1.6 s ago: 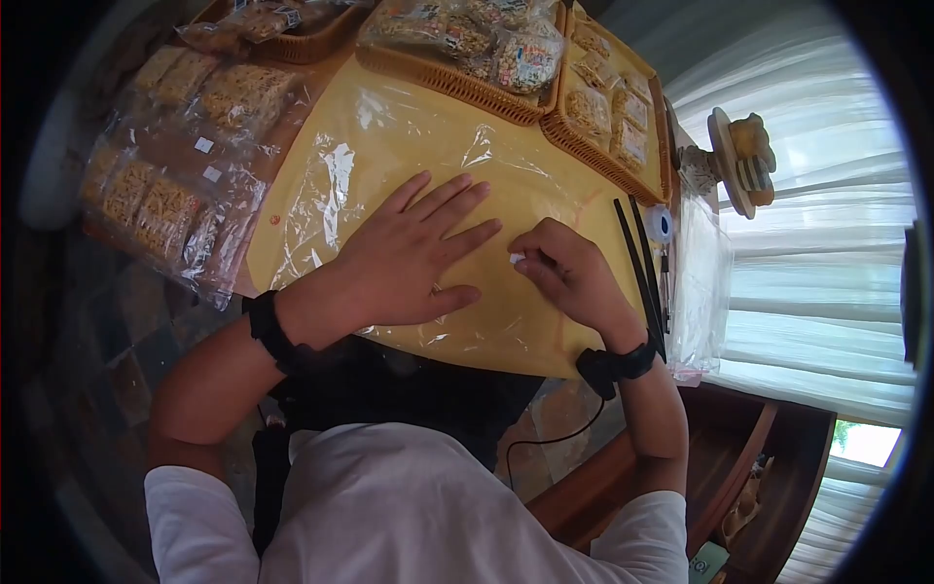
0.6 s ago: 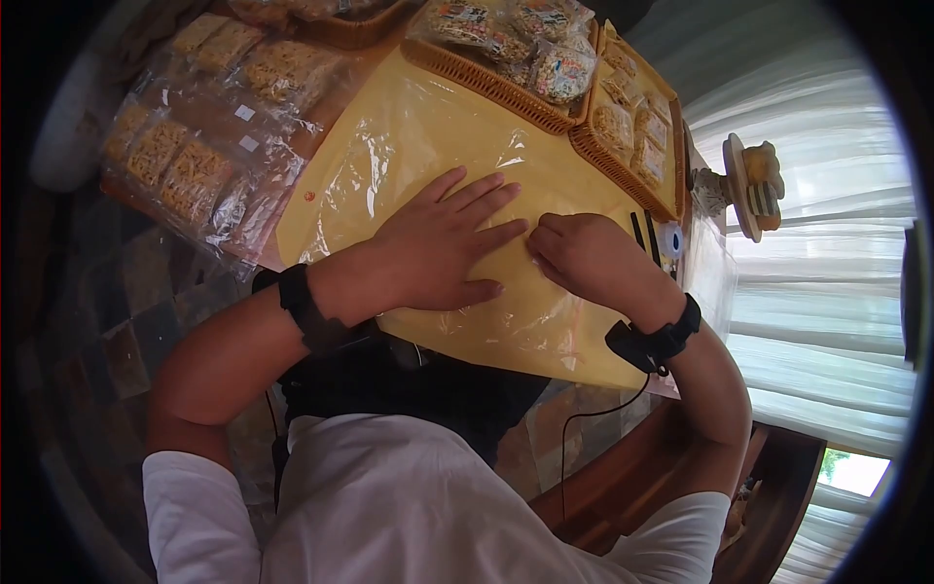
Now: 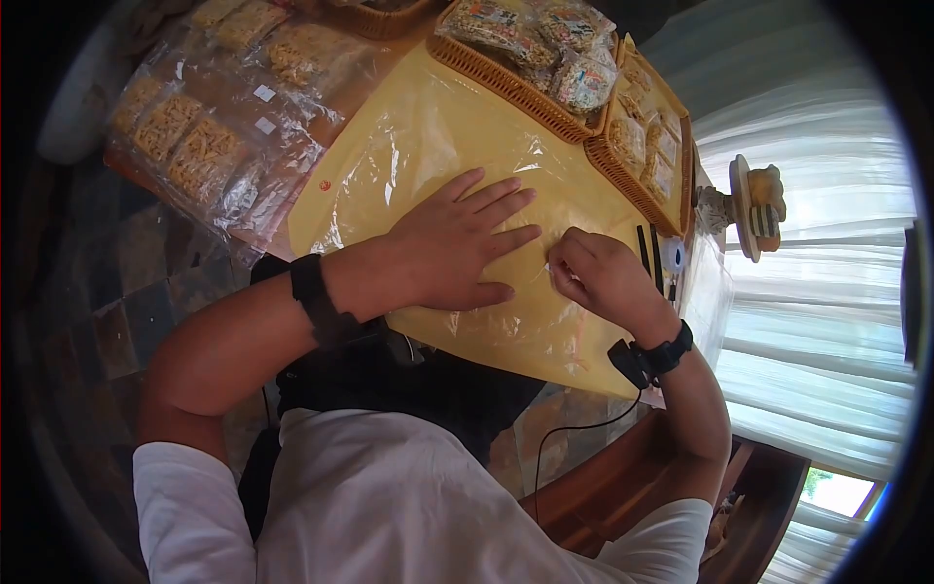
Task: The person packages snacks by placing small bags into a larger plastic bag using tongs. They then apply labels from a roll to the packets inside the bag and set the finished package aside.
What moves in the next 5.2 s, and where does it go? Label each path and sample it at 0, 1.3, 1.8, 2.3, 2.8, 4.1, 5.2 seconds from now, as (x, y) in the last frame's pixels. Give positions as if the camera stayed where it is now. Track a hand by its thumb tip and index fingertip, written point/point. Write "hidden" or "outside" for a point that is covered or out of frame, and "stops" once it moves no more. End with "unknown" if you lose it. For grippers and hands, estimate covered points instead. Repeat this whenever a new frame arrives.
empty clear plastic bag: (460, 226) (460, 226) (460, 226) (460, 226) (460, 226) (682, 311) (707, 329)
small white label sticker: hidden hidden (559, 274) (608, 292) (675, 285) hidden hidden
left hand: (505, 289)/(534, 226) (507, 292)/(535, 226) (505, 291)/(540, 228) (507, 293)/(541, 228) (508, 293)/(542, 226) (410, 335)/(439, 252) (218, 177)/(264, 135)
right hand: (556, 269)/(562, 260) (554, 271)/(560, 260) (568, 283)/(575, 282) (607, 296)/(616, 295) (680, 289)/(678, 292) (713, 363)/(707, 368) (710, 394)/(699, 413)

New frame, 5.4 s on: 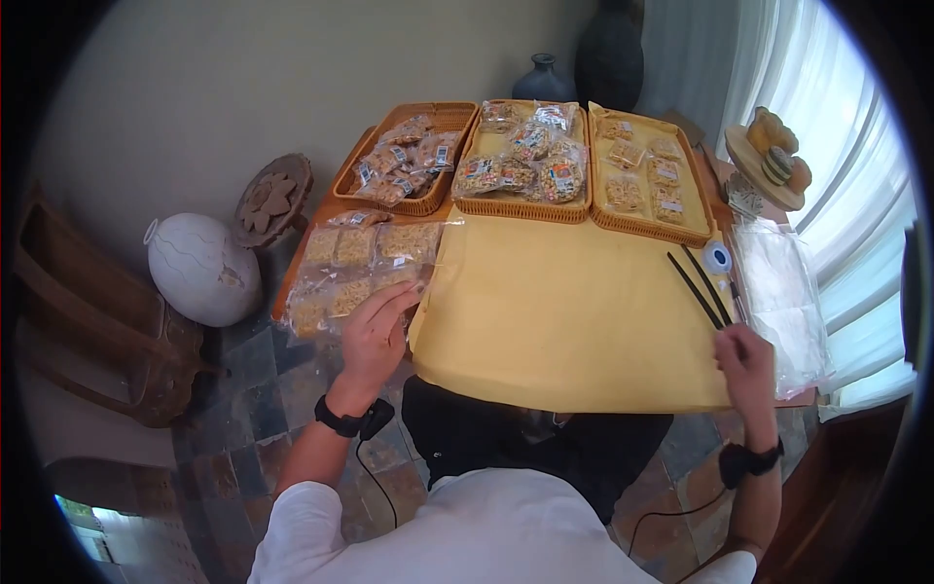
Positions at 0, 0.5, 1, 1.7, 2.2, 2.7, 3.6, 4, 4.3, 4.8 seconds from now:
clear plastic bag for yellow snacks: (365, 273) (430, 308) (429, 314) (501, 307) (583, 171) (622, 129) (553, 319) (554, 311) (542, 319) (540, 315)
small white label sticker: hidden hidden hidden (575, 232) hidden hidden hidden (625, 313) (609, 322) (609, 322)
bunch of yellow snack packets: (358, 270) (416, 307) (428, 321) (506, 315) (573, 194) (634, 163) (633, 174) stops
left hand: (394, 311)/(414, 293) (487, 373)/(491, 343) (362, 362)/(378, 360) (436, 350)/(444, 369) (516, 223)/(524, 248) (613, 62)/(606, 86) (407, 253)/(419, 265) (460, 288)/(446, 261) (503, 350)/(499, 295) (520, 363)/(520, 303)
right hand: (721, 336)/(721, 346) (499, 270)/(508, 289) (473, 251)/(480, 257) (574, 195)/(583, 211) (658, 64)/(663, 79) (682, 138)/(680, 151) (612, 200)/(614, 171) (606, 203)/(614, 169) (613, 322)/(618, 273) (616, 379)/(631, 320)

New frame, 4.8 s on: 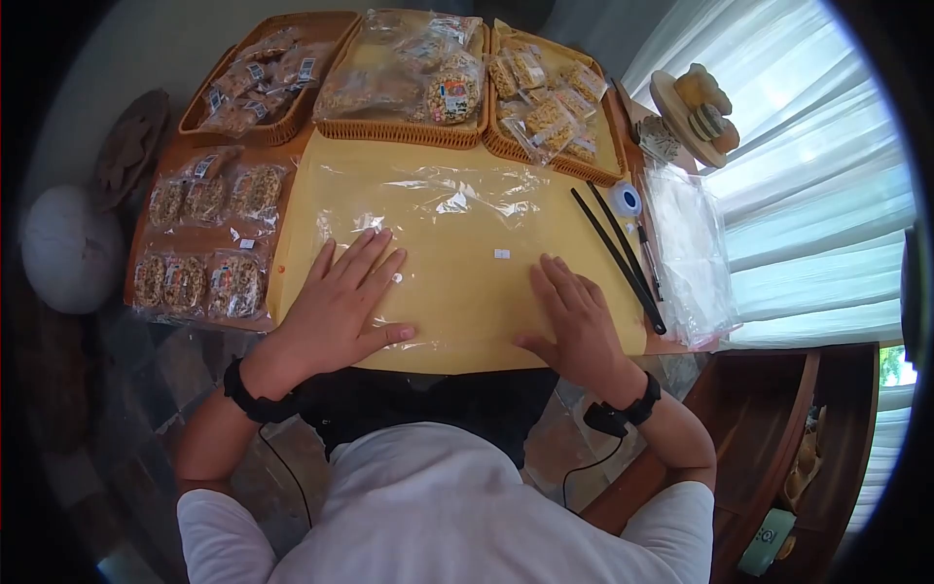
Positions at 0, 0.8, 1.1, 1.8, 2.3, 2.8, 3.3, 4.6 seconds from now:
left hand: (403, 326)/(398, 251) (442, 319)/(453, 243) (449, 311)/(461, 232) (454, 306)/(472, 230) (450, 310)/(474, 230) stops
right hand: (519, 336)/(536, 269) (497, 303)/(489, 259) (522, 263)/(522, 243) (497, 263)/(495, 253) (491, 261)/(486, 255) (492, 262)/(487, 256) (493, 261)/(487, 255) (497, 256)/(495, 243)

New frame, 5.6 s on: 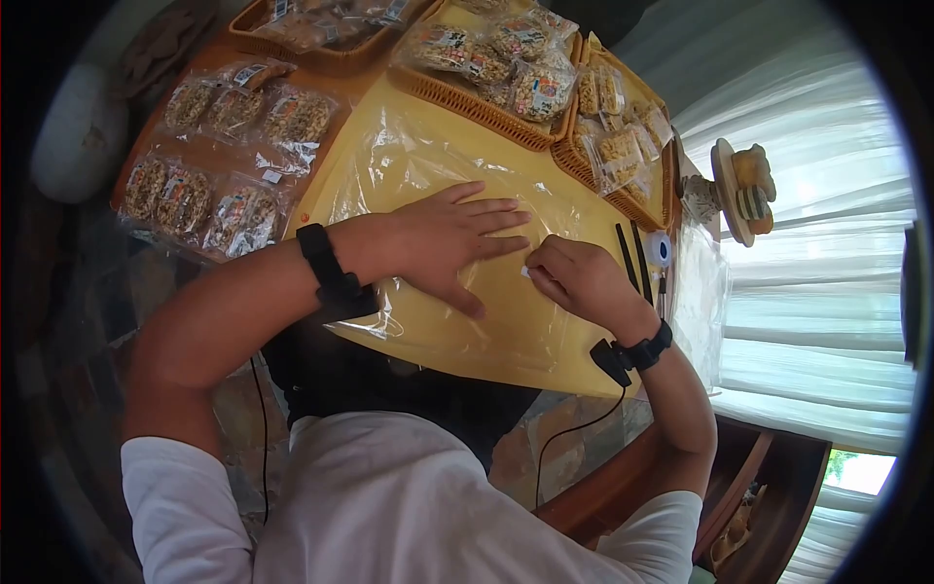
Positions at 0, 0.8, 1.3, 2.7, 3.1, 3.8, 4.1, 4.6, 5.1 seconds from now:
small white label sticker: (525, 272) (525, 271) (524, 272) hidden hidden (533, 275) (536, 276) (541, 277) (653, 296)
right hand: (536, 276)/(540, 266) (533, 275)/(538, 264) (533, 278)/(533, 268) (535, 275)/(539, 267) (534, 275)/(534, 266) (540, 280)/(544, 273) (544, 281)/(542, 271) (554, 289)/(555, 282) (657, 300)/(658, 299)

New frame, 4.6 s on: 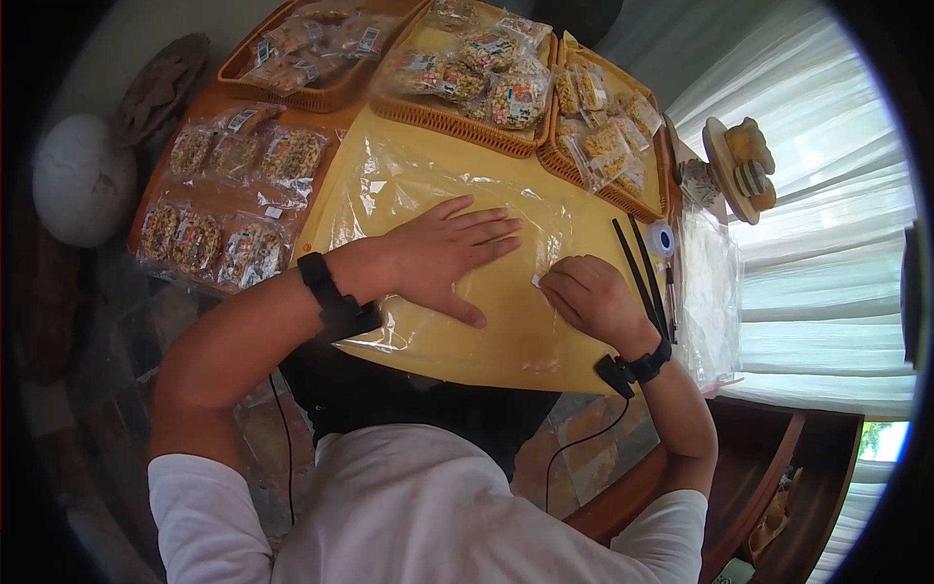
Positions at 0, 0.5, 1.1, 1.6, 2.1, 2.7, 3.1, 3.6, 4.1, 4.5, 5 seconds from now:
clear plastic bag for yellow snacks: (445, 263) (445, 263) (445, 263) (451, 270) (676, 294) (709, 303) stops
clear plastic bag for round snacks: (231, 197) (231, 197) (231, 197) (231, 197) (231, 197) (231, 197) (226, 201) (251, 196) (251, 196) (235, 193) (232, 198)
small brown snack packet: (248, 117) (248, 117) (248, 117) (248, 117) (248, 117) (248, 117) (248, 117) (243, 120) (312, 32) (300, 51) (300, 51)
small white label sticker: (536, 280) (656, 287) hidden hidden hidden hidden hidden hidden hidden hidden hidden
bunch of round snack packets: (226, 197) (226, 197) (226, 197) (226, 197) (226, 197) (226, 197) (224, 202) (254, 196) (254, 196) (244, 194) (231, 203)
right hand: (550, 291)/(550, 284) (660, 290)/(662, 289) (665, 269)/(677, 266) (550, 233)/(575, 202) (744, 326)/(740, 326) (756, 328)/(766, 334) (738, 296)/(755, 282) (636, 320)/(654, 298) (619, 337)/(635, 319) (551, 321)/(561, 300) (270, 177)/(295, 188)

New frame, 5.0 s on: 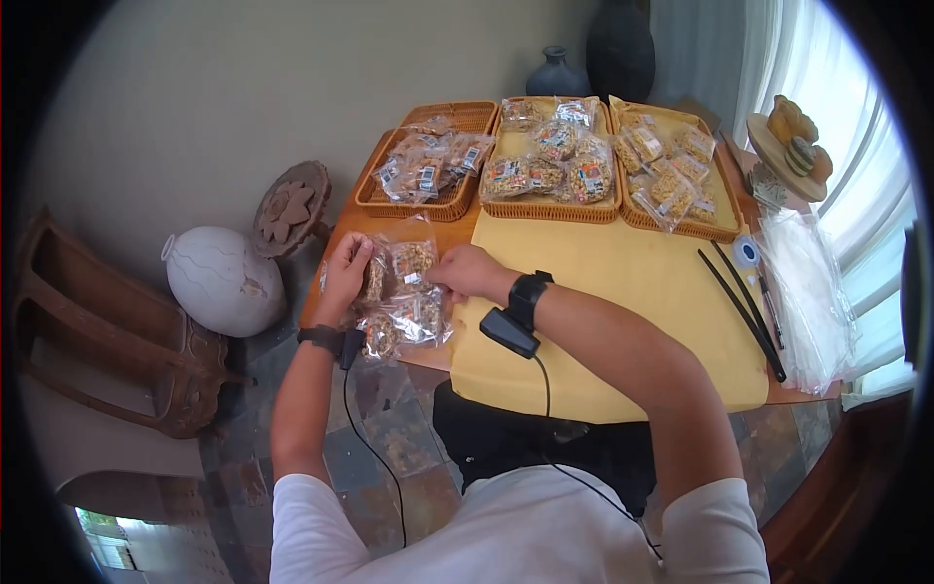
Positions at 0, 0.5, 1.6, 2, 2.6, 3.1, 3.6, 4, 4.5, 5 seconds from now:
clear plastic bag for round snacks: (391, 292) (492, 277) (554, 294) (552, 291) (479, 124) (475, 79) (373, 77) (384, 187) (486, 310) (508, 304)
bunch of round snack packets: (391, 295) (484, 288) (555, 294) (553, 291) (474, 145) (495, 126) (505, 150) (507, 160) (509, 171) (534, 153)
left hand: (368, 241)/(369, 248) (467, 206)/(463, 200) (474, 282)/(459, 253) (478, 254)/(471, 260) (419, 43)/(410, 54) outside outside/(310, 9) (263, 187)/(269, 193) (396, 252)/(396, 257) (416, 235)/(416, 236)
right hand: (422, 273)/(442, 280) (555, 250)/(564, 273) (630, 279)/(640, 225) (616, 251)/(636, 261) (537, 96)/(552, 113) (552, 105)/(564, 105) (516, 117)/(529, 101) (473, 155)/(486, 136) (472, 153)/(481, 121) (566, 102)/(586, 85)

